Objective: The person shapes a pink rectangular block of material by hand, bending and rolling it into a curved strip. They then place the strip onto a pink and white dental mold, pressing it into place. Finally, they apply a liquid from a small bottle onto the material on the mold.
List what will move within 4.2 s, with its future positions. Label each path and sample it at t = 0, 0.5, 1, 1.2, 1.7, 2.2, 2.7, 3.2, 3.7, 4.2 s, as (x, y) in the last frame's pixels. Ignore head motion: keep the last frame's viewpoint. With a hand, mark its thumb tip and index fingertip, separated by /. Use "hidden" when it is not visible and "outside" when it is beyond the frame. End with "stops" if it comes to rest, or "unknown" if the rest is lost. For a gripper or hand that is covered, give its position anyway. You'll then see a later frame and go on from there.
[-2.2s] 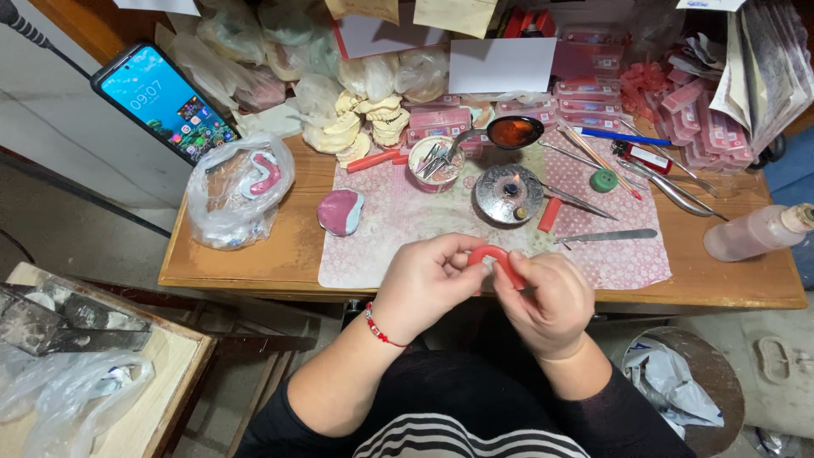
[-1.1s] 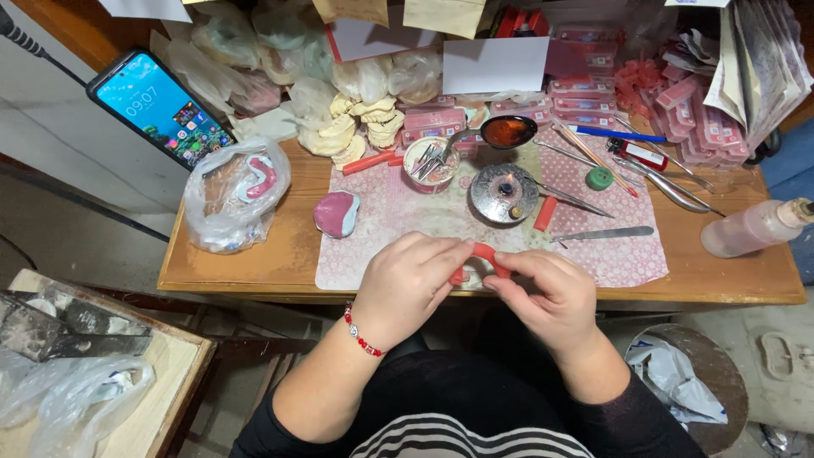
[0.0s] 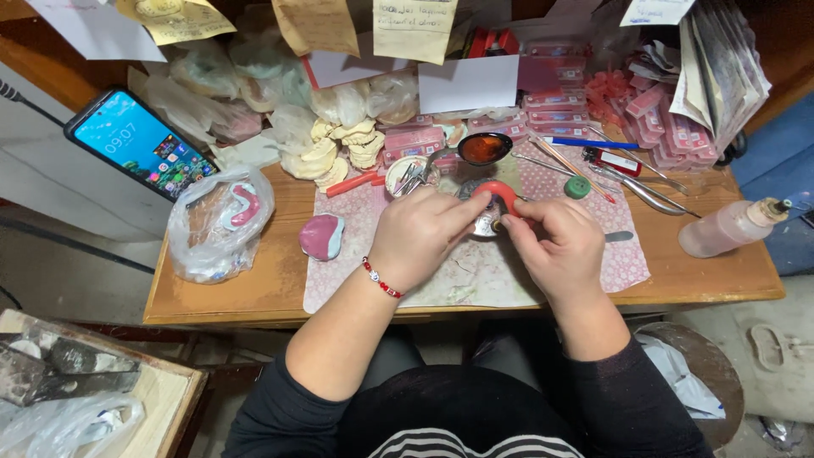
red-pink curved wax strip: (497, 191) (466, 176) (478, 188) (483, 193) (505, 187) (504, 186) (479, 198) (380, 238) (382, 239) (390, 240)
pink and white dental mold: (322, 237) (322, 237) (322, 237) (322, 237) (322, 237) (326, 240) (389, 258) stops
left hand: (476, 222)/(483, 200) (452, 204)/(458, 196) (462, 212)/(465, 211) (466, 216)/(472, 219) (414, 258)/(424, 244) (343, 262)/(301, 213) (389, 290)/(383, 219) (389, 295)/(365, 222) (381, 280)/(375, 232) (383, 280)/(386, 229)
right hand: (506, 214)/(514, 206) (514, 207)/(523, 197) (502, 214)/(517, 197) (498, 219)/(505, 202) (517, 215)/(527, 210) (513, 212)/(520, 212) (500, 217)/(505, 214) (403, 255)/(406, 252) (398, 263)/(403, 251) (402, 257)/(407, 258)

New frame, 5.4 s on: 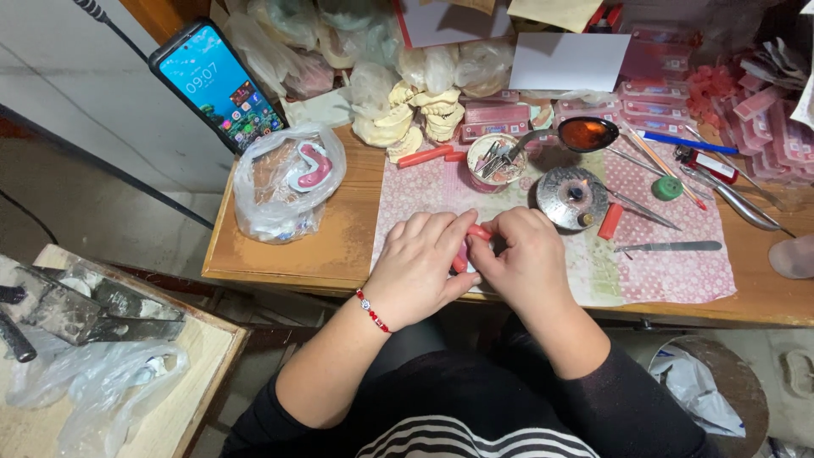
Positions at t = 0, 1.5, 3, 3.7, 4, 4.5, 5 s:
red-pink curved wax strip: (473, 235) (470, 244) (449, 245) (449, 245) (460, 245) (490, 245) (413, 231)
pink and white dental mold: (467, 254) (466, 256) (457, 244) (461, 245) (477, 241) (519, 240) (428, 224)
left hand: (472, 280)/(472, 215) (477, 280)/(475, 226) (450, 266)/(451, 240) (447, 278)/(453, 203) (473, 283)/(465, 212) (509, 276)/(489, 190) (436, 264)/(395, 187)
right hand: (474, 234)/(489, 234) (481, 238)/(485, 234) (453, 265)/(457, 249) (480, 269)/(484, 235) (499, 258)/(507, 226) (545, 243)/(542, 212) outside

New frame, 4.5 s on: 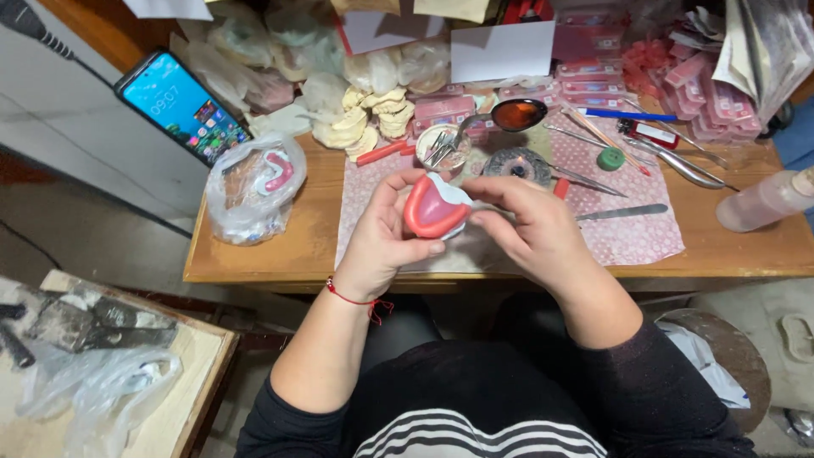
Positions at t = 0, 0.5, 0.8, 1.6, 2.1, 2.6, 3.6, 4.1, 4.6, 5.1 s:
red-pink curved wax strip: (425, 219) (358, 215) (405, 205) (404, 193) (394, 194) (391, 197) (372, 197) stops
pink and white dental mold: (438, 207) (364, 203) (406, 201) (404, 192) (395, 193) (392, 196) (367, 196) stops
small translucent plastic bottle with nozzle: (766, 202) (766, 202) (754, 199) (460, 231) (445, 234) (458, 225) (422, 237) (412, 236) (412, 233) (420, 238)
left hand: (445, 246)/(422, 170) (381, 243)/(340, 177) (418, 237)/(386, 174) (413, 220)/(383, 172) (402, 225)/(376, 174) (395, 227)/(377, 175) (398, 213)/(335, 182) (395, 210)/(331, 188) stops
right hand: (472, 211)/(465, 184) (761, 219)/(774, 221) (732, 201)/(766, 182) (446, 255)/(468, 203) (432, 252)/(451, 207) (445, 244)/(463, 201) (405, 261)/(422, 211) (396, 259)/(413, 211) (400, 254)/(417, 214) (407, 258)/(424, 220)

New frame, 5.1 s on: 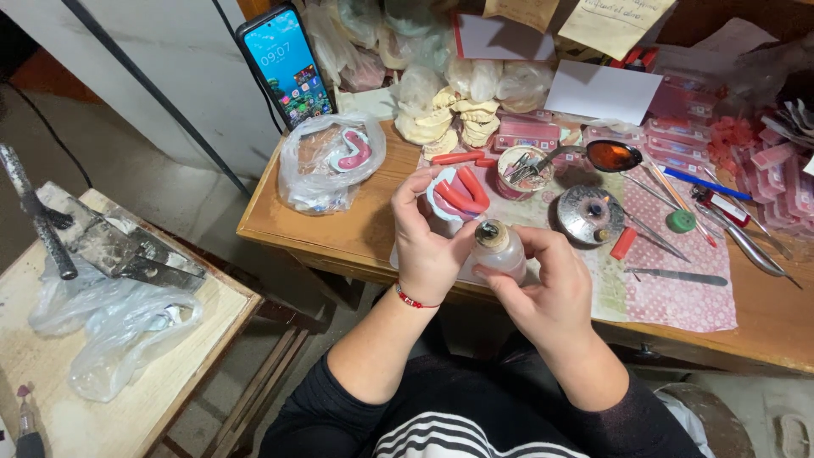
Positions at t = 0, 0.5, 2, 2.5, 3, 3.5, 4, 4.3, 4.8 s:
red-pink curved wax strip: (464, 196) (459, 198) (463, 190) (447, 181) (354, 188) (186, 244) (157, 273) (194, 263) (216, 226)
pink and white dental mold: (457, 196) (453, 196) (461, 189) (445, 181) (355, 188) (190, 242) (159, 273) (194, 263) (217, 228)
small translucent plastic bottle with nozzle: (499, 251) (500, 251) (800, 303) (788, 299) (788, 299) hidden hidden hidden hidden
left hand: (480, 216)/(426, 181) (483, 218)/(423, 180) (474, 220)/(438, 170) (455, 202)/(419, 163) (357, 207)/(327, 171) (166, 270)/(153, 218) (128, 302)/(130, 249) (167, 286)/(174, 237) (192, 245)/(198, 195)
right hand: (481, 267)/(512, 234) (484, 266)/(515, 233) (795, 295)/outside (788, 325)/(806, 318) (433, 294)/(490, 224) (326, 364)/(299, 285) (310, 239)/(282, 201) (329, 204)/(301, 201) (305, 377)/(312, 368)

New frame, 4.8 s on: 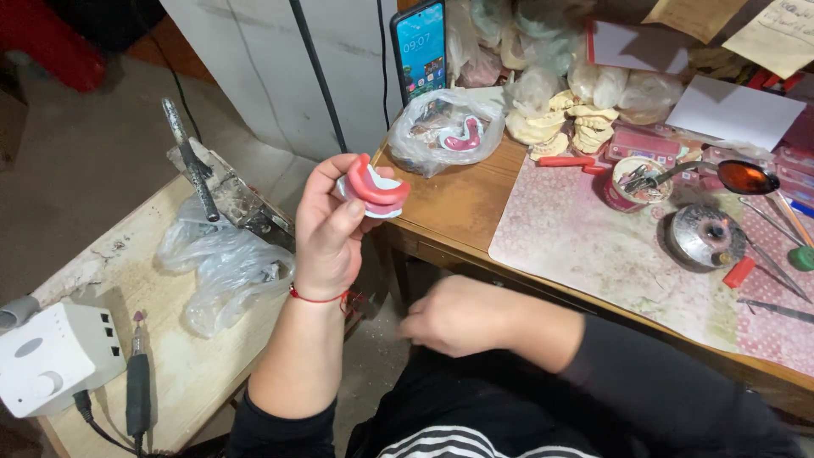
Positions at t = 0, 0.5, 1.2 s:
red-pink curved wax strip: (375, 190) (467, 202) (476, 220)
pink and white dental mold: (375, 191) (457, 197) (472, 200)
left hand: (358, 202)/(354, 161) (456, 226)/(460, 181) (463, 204)/(461, 190)
right hand: (410, 345)/(416, 338) (531, 191)/(522, 180) (530, 208)/(504, 197)

